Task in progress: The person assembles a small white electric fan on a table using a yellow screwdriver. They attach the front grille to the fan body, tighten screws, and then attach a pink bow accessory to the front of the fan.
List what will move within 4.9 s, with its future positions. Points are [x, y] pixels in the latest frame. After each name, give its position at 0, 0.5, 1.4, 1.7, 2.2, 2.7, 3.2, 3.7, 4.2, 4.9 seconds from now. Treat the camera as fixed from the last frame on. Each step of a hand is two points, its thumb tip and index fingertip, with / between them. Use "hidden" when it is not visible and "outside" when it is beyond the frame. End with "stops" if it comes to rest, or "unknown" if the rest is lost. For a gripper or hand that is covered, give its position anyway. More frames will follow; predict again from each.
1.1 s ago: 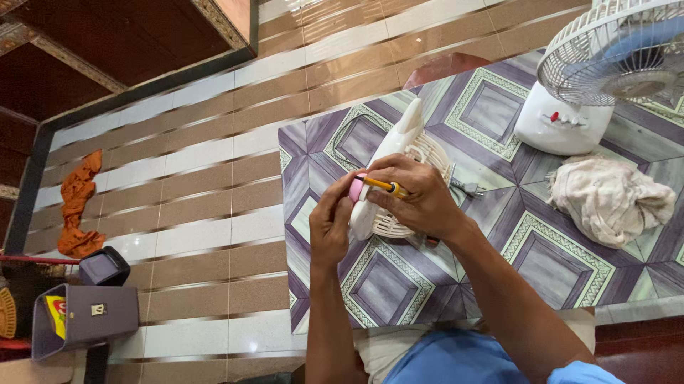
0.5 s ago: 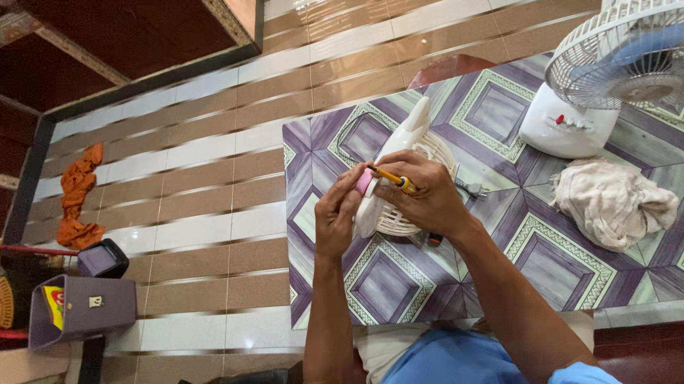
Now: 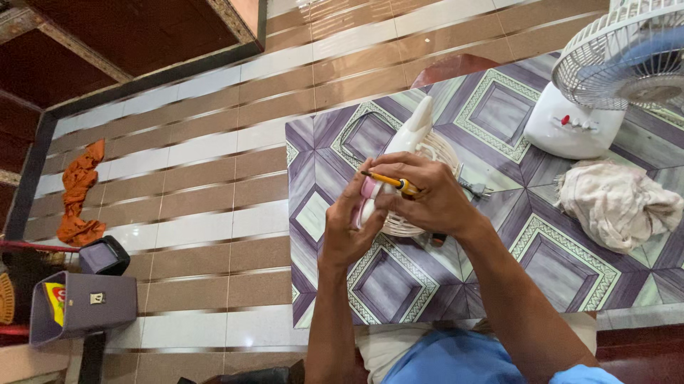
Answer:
yellow screwdriver: [393, 182] [399, 179] [424, 176] [430, 176] [425, 176] [425, 176] [425, 175] [425, 175] [419, 176] [416, 239]
left hand: [383, 208]/[363, 169] [385, 233]/[353, 200] [363, 227]/[363, 205] [366, 230]/[366, 208] [365, 231]/[366, 209] [366, 229]/[365, 206] [367, 230]/[367, 207] [369, 228]/[367, 206] [386, 234]/[367, 211] [369, 234]/[361, 210]
right hand: [377, 203]/[372, 174] [379, 199]/[379, 169] [388, 194]/[392, 166] [395, 193]/[396, 167] [390, 192]/[391, 164] [392, 192]/[393, 162] [391, 192]/[393, 164] [390, 193]/[394, 163] [387, 194]/[390, 163] [428, 250]/[420, 231]

